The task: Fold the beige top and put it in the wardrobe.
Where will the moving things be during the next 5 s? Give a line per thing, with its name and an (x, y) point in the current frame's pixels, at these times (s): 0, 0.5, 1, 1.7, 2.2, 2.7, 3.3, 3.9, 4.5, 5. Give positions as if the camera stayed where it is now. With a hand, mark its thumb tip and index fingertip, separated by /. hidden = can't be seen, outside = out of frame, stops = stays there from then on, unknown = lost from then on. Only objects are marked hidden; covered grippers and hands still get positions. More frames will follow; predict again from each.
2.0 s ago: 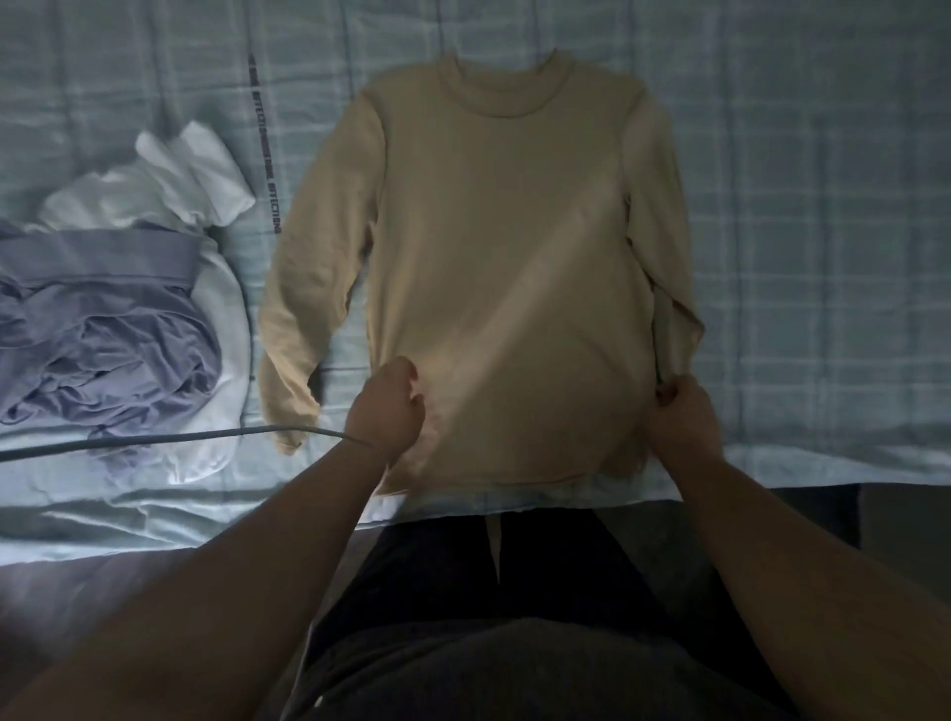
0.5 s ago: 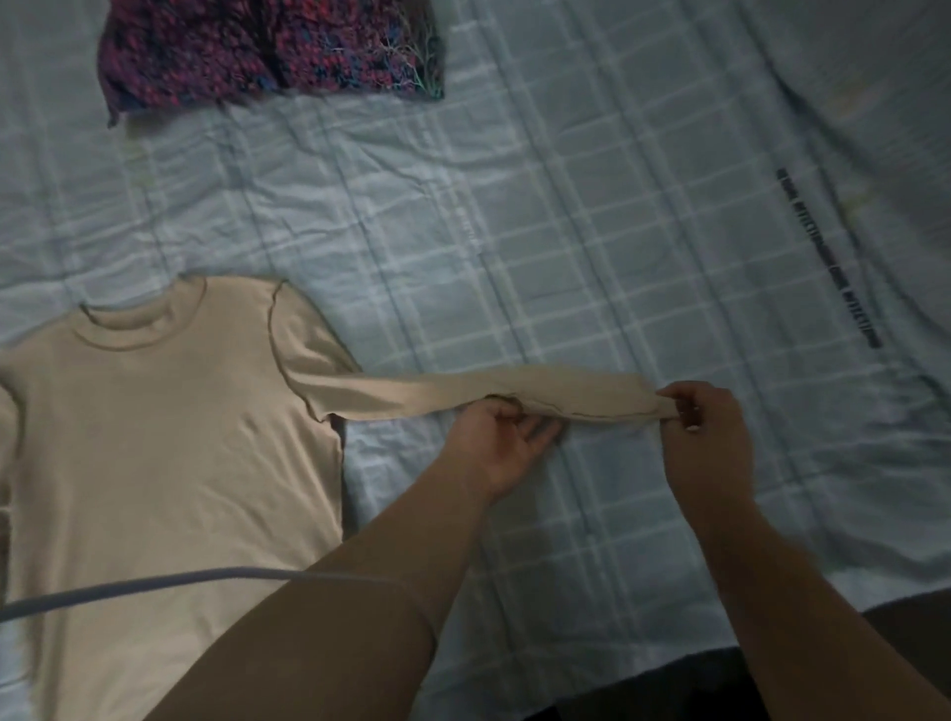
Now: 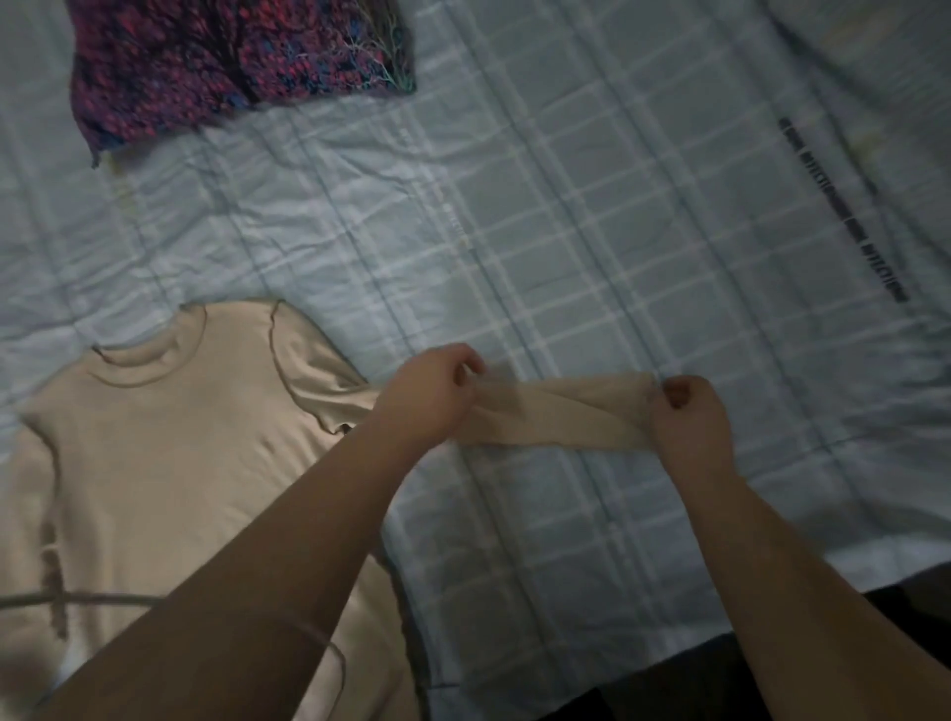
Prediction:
beige long-sleeved top: (208, 505) (210, 478) (221, 444) (229, 483) (179, 508) (145, 542) (120, 552) (149, 536) (62, 599) (55, 622)
left hand: (459, 382)/(479, 375) (516, 397)/(518, 368) (510, 290)/(508, 299) (532, 366)/(536, 346) (459, 368)/(482, 372) (141, 423)/(162, 423) outside/(34, 511) (37, 500)/(41, 504) outside outside
right hand: (655, 391)/(663, 387) (688, 364)/(693, 360) (708, 352)/(702, 361) (696, 390)/(702, 396) (529, 401)/(508, 393) (293, 436)/(301, 381) (217, 455)/(226, 404) (240, 426)/(244, 378) outside (18, 694)/(13, 655)

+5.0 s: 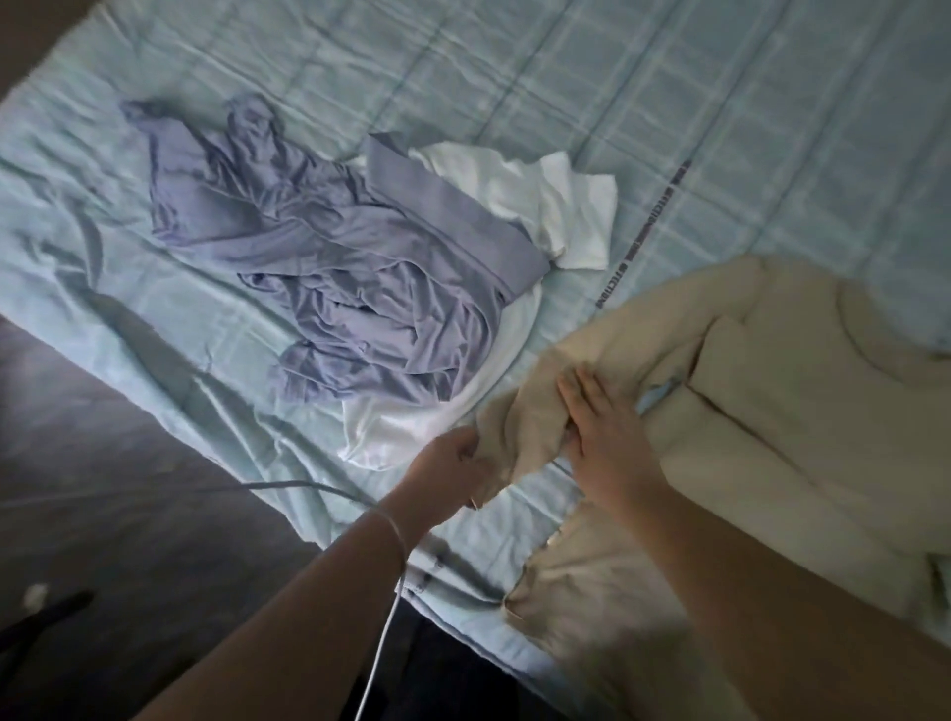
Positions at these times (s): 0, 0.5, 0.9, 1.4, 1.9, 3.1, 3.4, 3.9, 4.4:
beige long-sleeved top: (773, 483) (764, 464) (745, 445) (739, 438) (807, 481) (741, 494) (741, 493) (728, 489) (728, 489)
left hand: (493, 467)/(486, 473) (438, 367)/(436, 342) (389, 303)/(400, 275) (416, 303)/(422, 277) (665, 363)/(703, 352) (784, 454)/(813, 406) (728, 403)/(776, 353) (689, 384)/(747, 339) (660, 436)/(689, 388)
right hand: (570, 426)/(564, 384) (544, 383)/(561, 331) (513, 326)/(530, 280) (529, 331)/(518, 288) (714, 351)/(684, 353) outside (931, 566)/outside (934, 576)/outside (900, 625)/(942, 581)

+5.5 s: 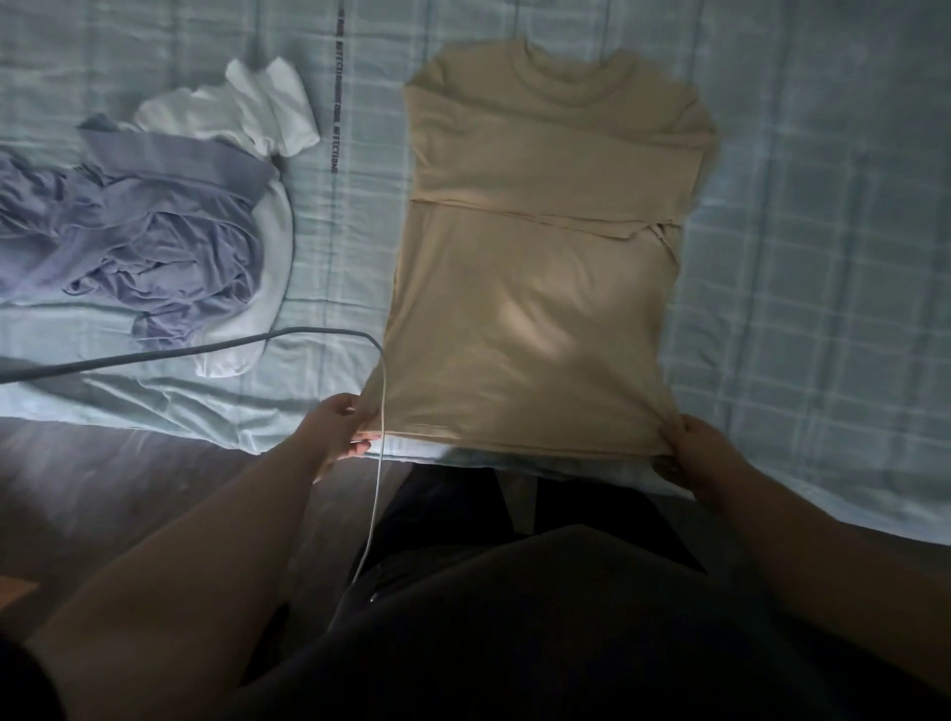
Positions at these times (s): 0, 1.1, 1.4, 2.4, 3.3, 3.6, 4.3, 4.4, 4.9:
beige long-sleeved top: (538, 253) (555, 166) (556, 167) (555, 165) (557, 202) (560, 272) stops
left hand: (375, 406)/(372, 415) (404, 12)/(410, 14) (450, 20)/(454, 12) (439, 211)/(434, 204) (406, 259)/(395, 266) (407, 352)/(396, 356) (468, 318)/(468, 277) (483, 318)/(480, 279) (482, 303)/(476, 266)
right hand: (660, 425)/(653, 429) (739, 68)/(737, 64) (711, 62)/(709, 62) (656, 268)/(663, 270) (680, 313)/(682, 302) (702, 376)/(702, 363) (639, 321)/(648, 280) (635, 315)/(646, 276) (651, 295)/(657, 264)

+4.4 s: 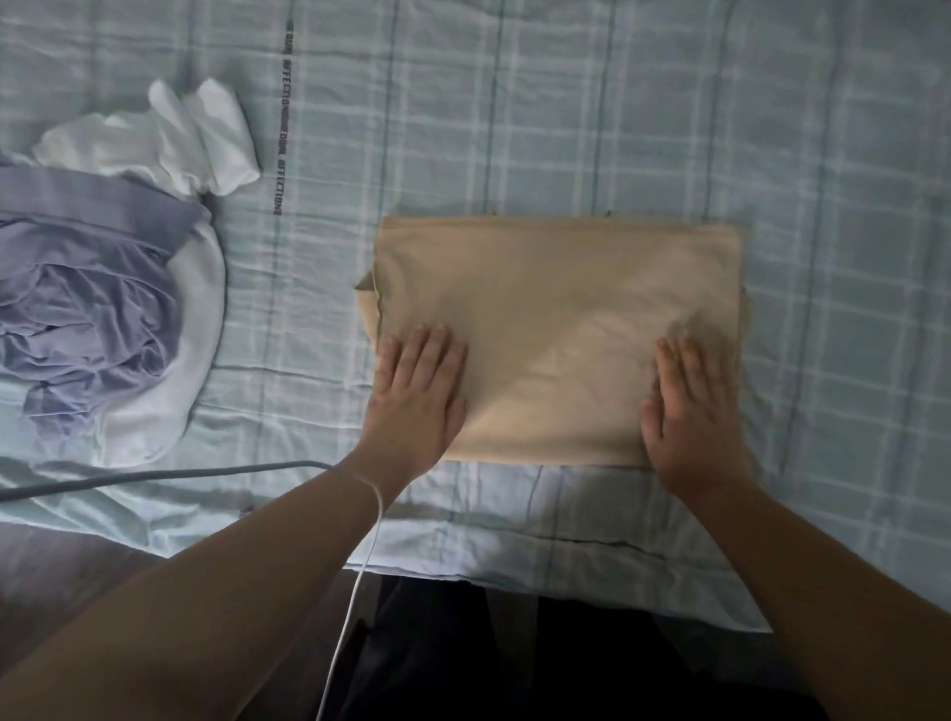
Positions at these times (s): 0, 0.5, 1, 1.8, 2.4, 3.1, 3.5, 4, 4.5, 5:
beige long-sleeved top: (556, 340) (556, 340) (556, 340) (567, 332) (572, 333) (462, 323) (425, 337) (432, 333) stops
left hand: (456, 395)/(453, 344) (455, 377)/(448, 329) (473, 276)/(467, 229) (784, 294)/(736, 264) (732, 295)/(720, 266) (419, 251)/(450, 207) (346, 289)/(367, 246) (401, 387)/(408, 342) (423, 405)/(426, 357) (420, 349)/(411, 298)
right hand: (652, 396)/(667, 345) (674, 372)/(681, 330) (661, 279)/(671, 236) (738, 412)/(732, 410) (718, 423)/(722, 410) (436, 420)/(442, 401) (346, 428)/(354, 408) (489, 384)/(481, 335) (475, 401)/(471, 349) (472, 327)/(476, 282)

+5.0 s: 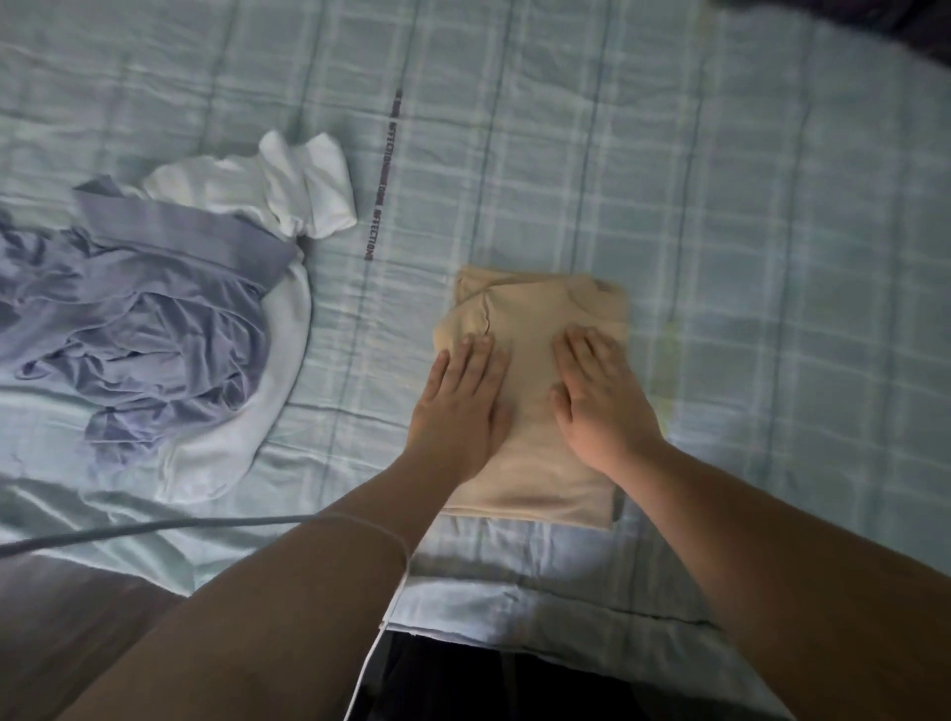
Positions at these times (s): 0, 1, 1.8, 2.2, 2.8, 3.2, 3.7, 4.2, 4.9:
beige long-sleeved top: (532, 394) (532, 394) (549, 363) (544, 345) (537, 352) (541, 352) (610, 355) hidden hidden
left hand: (505, 402)/(497, 351) (460, 484)/(496, 413) (456, 301)/(487, 331) (473, 310)/(451, 326) (465, 316)/(444, 337) (505, 328)/(453, 345) (547, 329)/(531, 314) unknown
right hand: (558, 383)/(562, 340) (583, 487)/(570, 424) (632, 337)/(631, 375) (629, 315)/(635, 330) (617, 306)/(631, 331) (604, 325)/(624, 351) (729, 314)/(699, 322) unknown

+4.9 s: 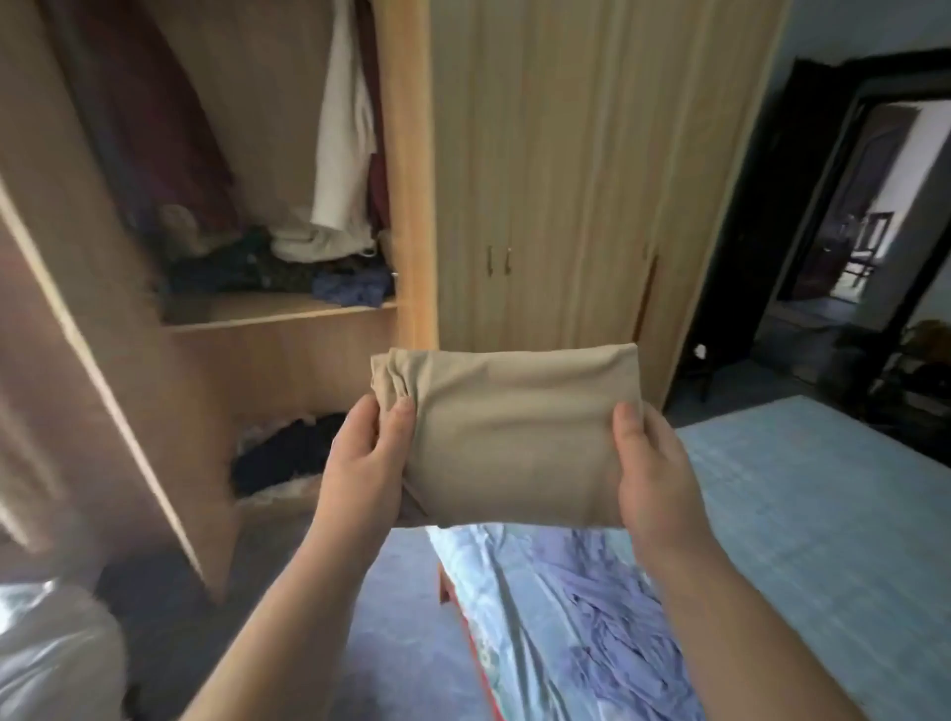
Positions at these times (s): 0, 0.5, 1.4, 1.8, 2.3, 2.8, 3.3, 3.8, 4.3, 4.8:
beige long-sleeved top: (510, 437) (267, 371) (327, 280) (270, 258) (273, 254) (291, 273) (288, 306) stops
left hand: (407, 394)/(415, 421) (154, 353)/(159, 377) (266, 259)/(271, 272) (217, 240)/(223, 247) (230, 236)/(235, 240) (255, 257)/(257, 264) (257, 292)/(252, 299) (288, 300)/(287, 297) (287, 289)/(285, 289) (301, 286)/(303, 277)
right hand: (624, 400)/(595, 414) (353, 330)/(337, 348) (372, 255)/(366, 266) (311, 237)/(306, 243) (306, 237)/(304, 243) (316, 255)/(315, 264) (305, 282)/(316, 293) (293, 292)/(304, 294) (293, 285)/(300, 287) (322, 292)/(333, 286)

